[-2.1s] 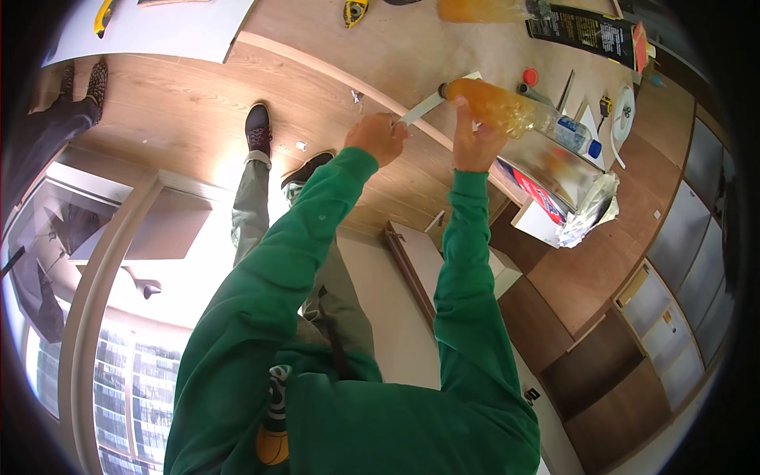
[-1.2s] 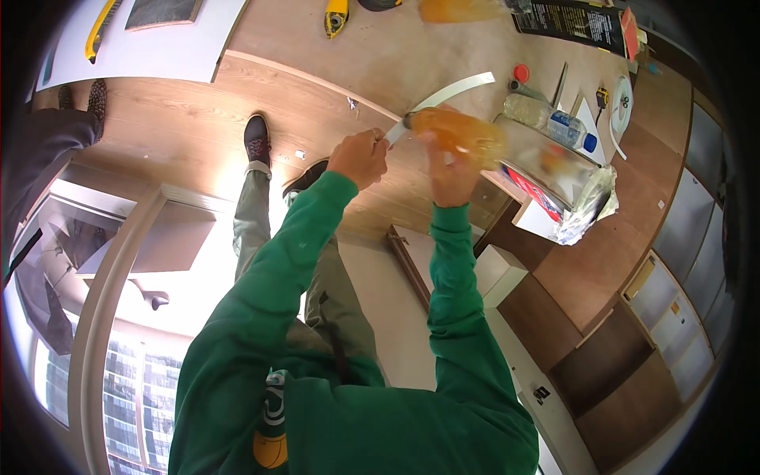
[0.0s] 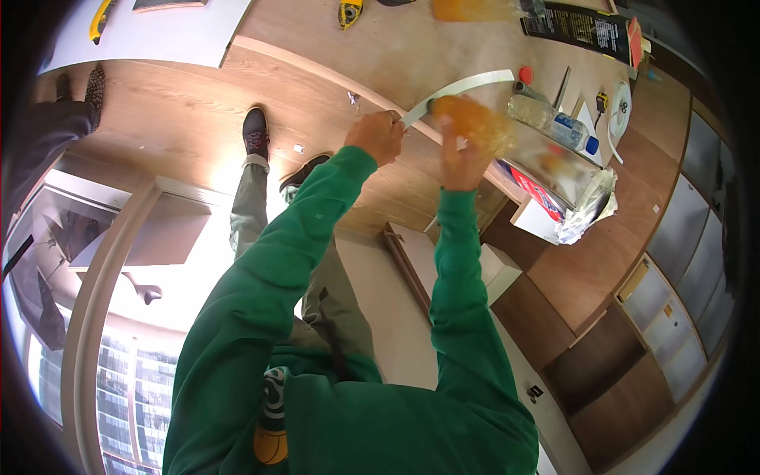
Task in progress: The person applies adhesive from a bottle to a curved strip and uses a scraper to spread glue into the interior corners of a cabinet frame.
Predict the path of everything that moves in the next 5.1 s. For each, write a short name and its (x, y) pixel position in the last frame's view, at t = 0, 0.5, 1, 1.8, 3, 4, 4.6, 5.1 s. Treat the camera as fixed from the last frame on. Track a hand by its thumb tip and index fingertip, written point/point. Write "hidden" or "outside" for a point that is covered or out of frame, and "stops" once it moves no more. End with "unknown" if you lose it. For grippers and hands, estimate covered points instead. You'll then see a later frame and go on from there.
clear bottle of amber glue with black cap: (471, 122) (481, 134) (488, 112) (474, 125) (477, 120) (482, 118) (457, 131) (464, 137)
white edge banding strip: (427, 103) (434, 102) (436, 100) (423, 110) (428, 101) (456, 85) stops
left hand: (400, 125)/(401, 136) (398, 135)/(398, 142) (402, 127)/(401, 137) (385, 139)/(383, 144) (403, 120)/(402, 126) (399, 125)/(396, 133) (399, 124)/(395, 130) (392, 134)/(388, 139)
right hand: (449, 115)/(462, 104) (453, 131)/(467, 116) (456, 110)/(471, 97) (448, 122)/(465, 107) (452, 115)/(469, 101) (452, 113)/(466, 100) (438, 122)/(453, 107) (438, 136)/(462, 117)

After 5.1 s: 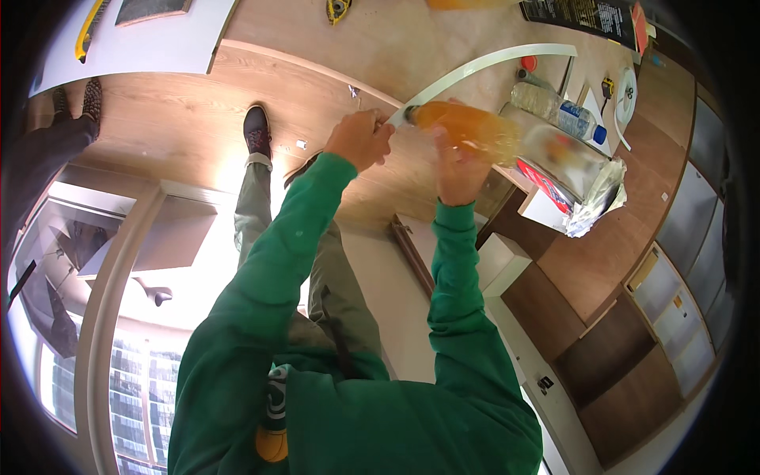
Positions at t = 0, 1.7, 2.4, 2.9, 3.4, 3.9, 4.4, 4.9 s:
clear bottle of amber glue with black cap: (465, 128) (495, 117) (488, 108) (501, 119) (474, 114) (461, 132) (477, 117) (459, 132)
white edge banding strip: (451, 77) (477, 62) (483, 63) (482, 62) (487, 61) stops
left hand: (391, 128)/(387, 132) (398, 114)/(391, 118) (398, 116)/(391, 117) (392, 118)/(387, 120) (394, 115)/(393, 117) (389, 117)/(392, 116) stops
right hand: (438, 128)/(462, 107) (462, 111)/(490, 96) (446, 109)/(463, 93) (466, 111)/(489, 95) (443, 110)/(461, 95) (437, 128)/(449, 111) (440, 117)/(456, 99) (430, 129)/(446, 109)

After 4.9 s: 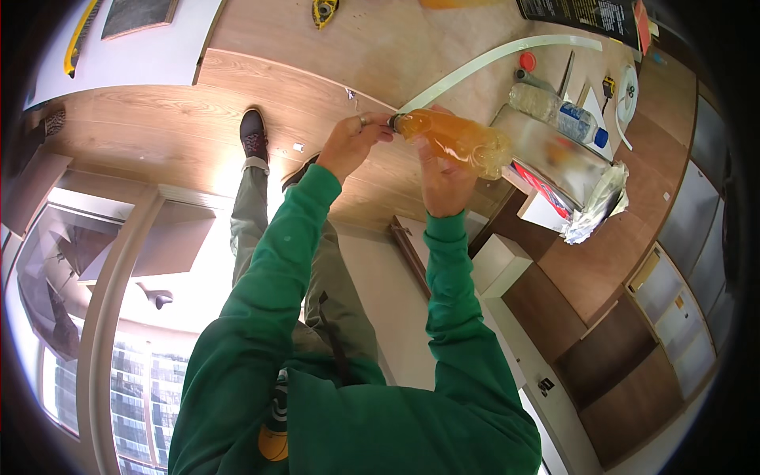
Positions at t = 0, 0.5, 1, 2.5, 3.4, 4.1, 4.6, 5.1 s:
clear bottle of amber glue with black cap: (454, 138) (457, 136) (464, 143) (590, 314) (586, 236) (585, 235) (609, 227) (636, 247)
white edge banding strip: (487, 58) (487, 56) (486, 58) (512, 38) stops
white edge banding strip: (619, 127) (619, 127) (619, 127) (619, 127) (619, 122) (611, 103) (700, 128) (537, 154)
left hand: (380, 125)/(392, 121) (381, 134)/(398, 122) (392, 122)/(397, 128) (406, 75)/(406, 74) (623, 106)/(622, 102) (613, 100)/(611, 92) unknown
right hand: (423, 135)/(440, 114) (423, 137)/(439, 117) (429, 144)/(439, 128) (591, 335)/(596, 304) (589, 244)/(586, 228) (588, 246)/(583, 230) (612, 235)/(611, 220) (639, 261)/(643, 236)

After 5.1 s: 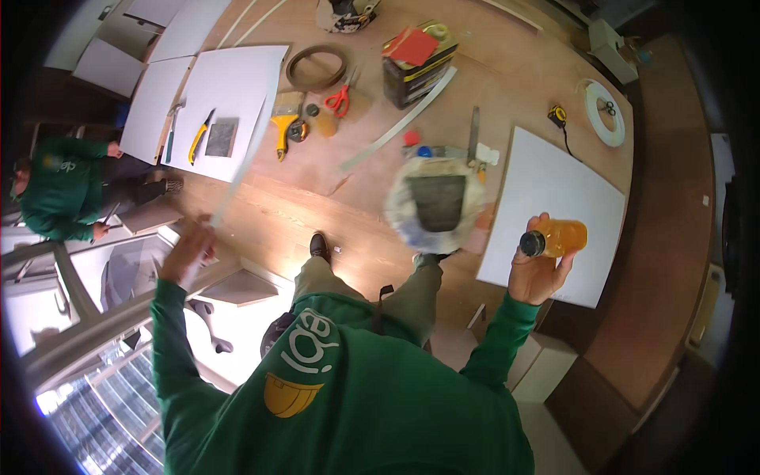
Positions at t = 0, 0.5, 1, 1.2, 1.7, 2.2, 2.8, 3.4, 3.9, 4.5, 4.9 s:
clear bottle of amber glue with black cap: (556, 237) (327, 202) (331, 185) (333, 185) (330, 176) (319, 176) (323, 167) (319, 170) (325, 167) (314, 171) (321, 158)
white edge banding strip: (241, 172) (245, 228) (258, 236) (259, 239) (267, 245) (271, 248) (275, 247) (278, 247) (280, 241) stops
left hand: (209, 227)/(216, 223) (251, 252)/(256, 240) (257, 260)/(264, 240) (250, 265)/(261, 245) (249, 266)/(262, 247) (250, 267)/(264, 246) (254, 266)/(267, 246) (259, 266)/(270, 248) (261, 264)/(273, 243) stops
right hand: (574, 254)/(561, 220) (342, 205)/(330, 184) (330, 186)/(336, 177) (328, 185)/(338, 177) (320, 175)/(338, 167) (308, 182)/(317, 166) (312, 173)/(319, 159) (307, 178)/(314, 163) (312, 177)/(320, 164) (304, 178)/(308, 169) (311, 166)/(317, 156)

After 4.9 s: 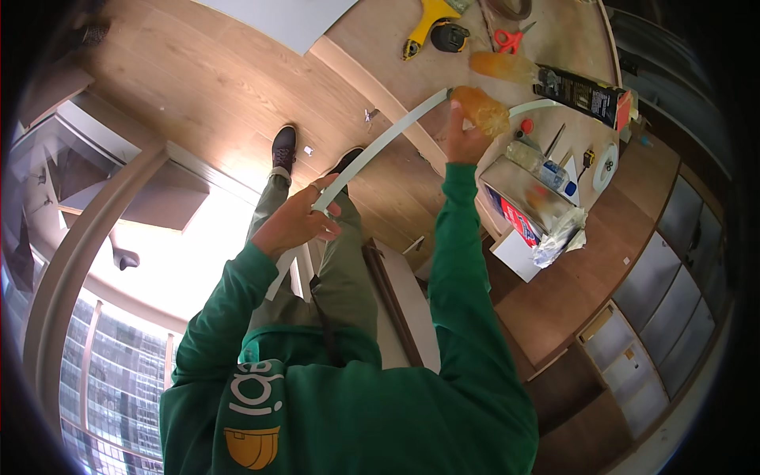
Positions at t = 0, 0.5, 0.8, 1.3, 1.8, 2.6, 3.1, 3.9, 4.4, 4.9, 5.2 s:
clear bottle of amber glue with black cap: (480, 109) (526, 132) (490, 129) (480, 121) (477, 125) (478, 123) (459, 135) (483, 140) (461, 137) stops
white edge banding strip: (347, 175) (368, 160) (370, 158) (370, 158) (369, 158) (374, 156) (374, 151) (402, 140) stops
left hand: (320, 217)/(335, 180) (342, 202)/(357, 165) (348, 201)/(357, 165) unknown
right hand: (455, 104)/(467, 97) (513, 125)/(533, 121) (466, 120)/(492, 113) (452, 116)/(464, 106) (452, 116)/(461, 110) (445, 120)/(458, 110) (436, 131)/(449, 120) (458, 135)/(478, 124) (443, 131)/(453, 122) (450, 129)/(459, 123) (447, 134)/(460, 123)

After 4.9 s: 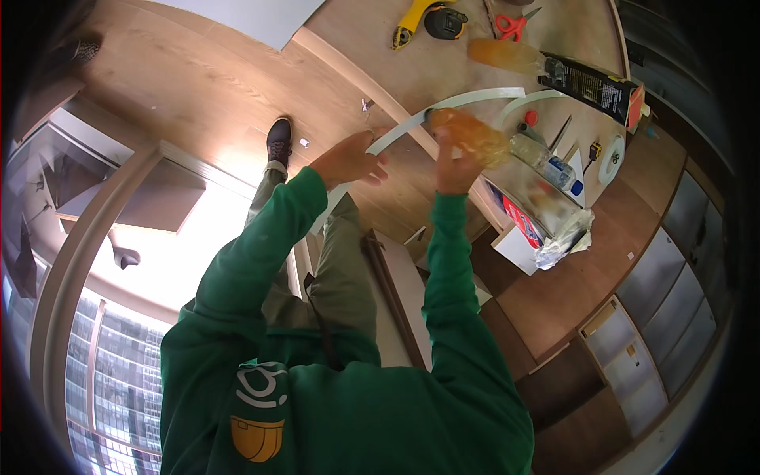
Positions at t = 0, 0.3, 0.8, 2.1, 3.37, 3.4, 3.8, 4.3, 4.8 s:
clear bottle of amber glue with black cap: (469, 135) (465, 137) (481, 145) (467, 139) (480, 141) (478, 141) (491, 129) (488, 129) (470, 144)
white edge banding strip: (397, 131) (397, 130) (407, 129) (413, 124) (423, 121) (422, 121) (427, 120) (424, 119) (430, 117)
left hand: (382, 170)/(392, 133) (377, 169)/(389, 133) (356, 165)/(373, 149) (369, 157)/(387, 140) (375, 154)/(386, 139) stops
right hand: (448, 124)/(458, 117) (445, 130)/(460, 117) (453, 140)/(477, 127) (449, 130)/(463, 121) (457, 136)/(478, 125) (454, 134)/(476, 123) (461, 122)/(471, 116) (461, 122)/(469, 117) (451, 132)/(463, 126)

